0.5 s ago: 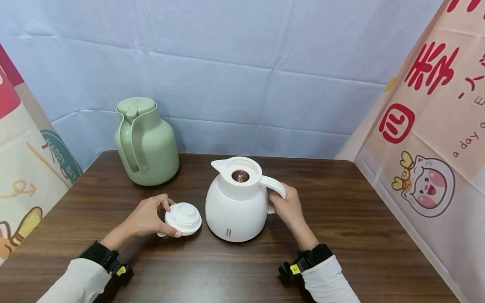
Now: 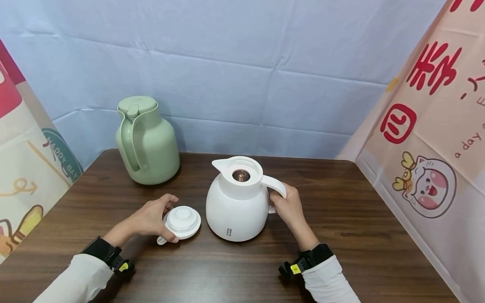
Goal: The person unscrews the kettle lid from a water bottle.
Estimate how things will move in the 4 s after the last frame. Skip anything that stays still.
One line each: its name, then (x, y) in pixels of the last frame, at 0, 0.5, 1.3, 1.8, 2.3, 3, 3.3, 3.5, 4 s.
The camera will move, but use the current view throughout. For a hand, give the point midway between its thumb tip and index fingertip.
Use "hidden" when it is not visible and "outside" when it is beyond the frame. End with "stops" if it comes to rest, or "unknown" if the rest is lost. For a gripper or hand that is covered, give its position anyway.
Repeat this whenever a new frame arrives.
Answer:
white kettle lid: (183, 222) (181, 224) (187, 217) (195, 207) (201, 198) (209, 189) (212, 184) (214, 181) (216, 174)
white kettle: (237, 202) (238, 202) (244, 193) (247, 188) (249, 181) (252, 173) (252, 169) (253, 167) (255, 161)
left hand: (184, 220) (184, 226) (190, 219) (197, 209) (204, 201) (211, 191) (214, 186) (216, 184) (219, 177)
right hand: (276, 194) (276, 193) (288, 189) (291, 184) (291, 177) (291, 170) (290, 167) (290, 164) (291, 160)

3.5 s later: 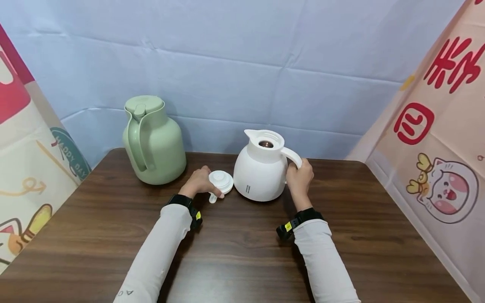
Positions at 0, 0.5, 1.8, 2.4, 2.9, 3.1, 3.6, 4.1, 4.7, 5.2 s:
white kettle lid: (221, 182) (223, 175) stops
white kettle: (261, 167) (263, 162) (264, 158) stops
left hand: (222, 184) (225, 177) (224, 165) (225, 162) (223, 162) (220, 161) (219, 163) (212, 162) (198, 155) (173, 141)
right hand: (299, 165) (300, 161) (295, 157) (296, 150) (301, 156) (301, 158) (296, 160) (280, 164) (255, 174) (240, 180)

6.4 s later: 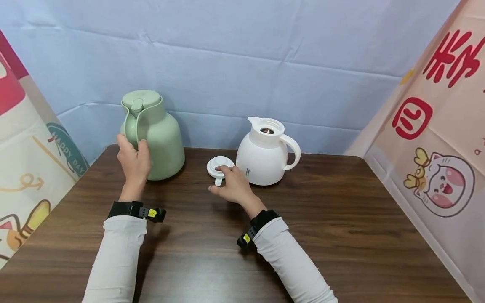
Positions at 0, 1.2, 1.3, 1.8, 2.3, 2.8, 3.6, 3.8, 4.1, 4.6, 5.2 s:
green kettle: (155, 140) (159, 146) (160, 147) (166, 154) (176, 162) (186, 169) (206, 178) (211, 180) (221, 184) (234, 189) (240, 192)
green kettle lid: (141, 98) (147, 105) (148, 105) (156, 112) (167, 119) (179, 125) (203, 133) (210, 135) (222, 139) (236, 144) (243, 147)
left hand: (143, 140) (140, 147) (140, 148) (142, 157) (149, 165) (154, 170) (172, 174) (177, 174) (187, 177) (199, 182) (206, 182)
right hand: (218, 177) (223, 183) (225, 184) (228, 193) (236, 199) (242, 207) (259, 208) (264, 208) (272, 210) (280, 213) (283, 214)

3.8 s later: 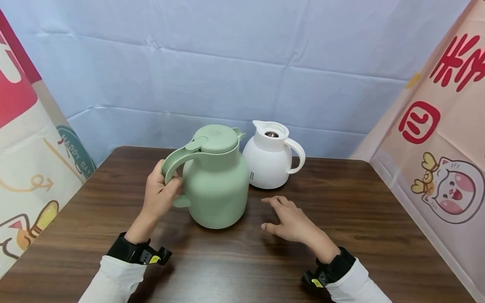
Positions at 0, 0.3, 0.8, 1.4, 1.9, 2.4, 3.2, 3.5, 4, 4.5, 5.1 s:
green kettle: (216, 183) (226, 186) (239, 192) (244, 195) stops
green kettle lid: (215, 138) (227, 142) (241, 147) (248, 149) (250, 151) (250, 150) (250, 150) (250, 150) (250, 150) (250, 150) (242, 147)
left hand: (183, 176) (192, 179) (204, 184) (211, 184) stops
right hand: (268, 212) (277, 214) (285, 217) (287, 217) (285, 220) (291, 200) (289, 176) (286, 168) (273, 156) (248, 148) (238, 149)

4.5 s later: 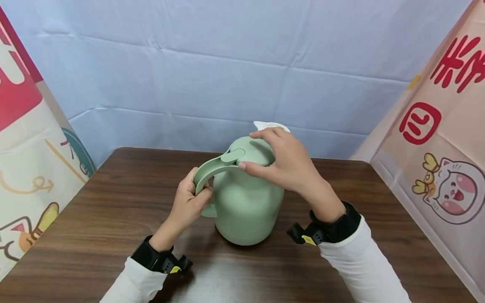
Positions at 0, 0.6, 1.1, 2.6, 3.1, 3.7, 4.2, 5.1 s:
green kettle lid: (252, 151) (245, 150) (241, 149) (251, 157) (253, 158) (252, 153) (255, 153) (258, 154)
right hand: (252, 151) (241, 152) (240, 154) (247, 161) (249, 163) (267, 174) (273, 175) (291, 159)

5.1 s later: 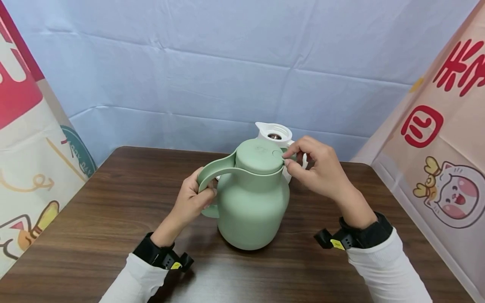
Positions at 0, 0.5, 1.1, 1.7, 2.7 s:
right hand: (294, 160) (290, 148) (282, 140) (278, 139) (259, 135)

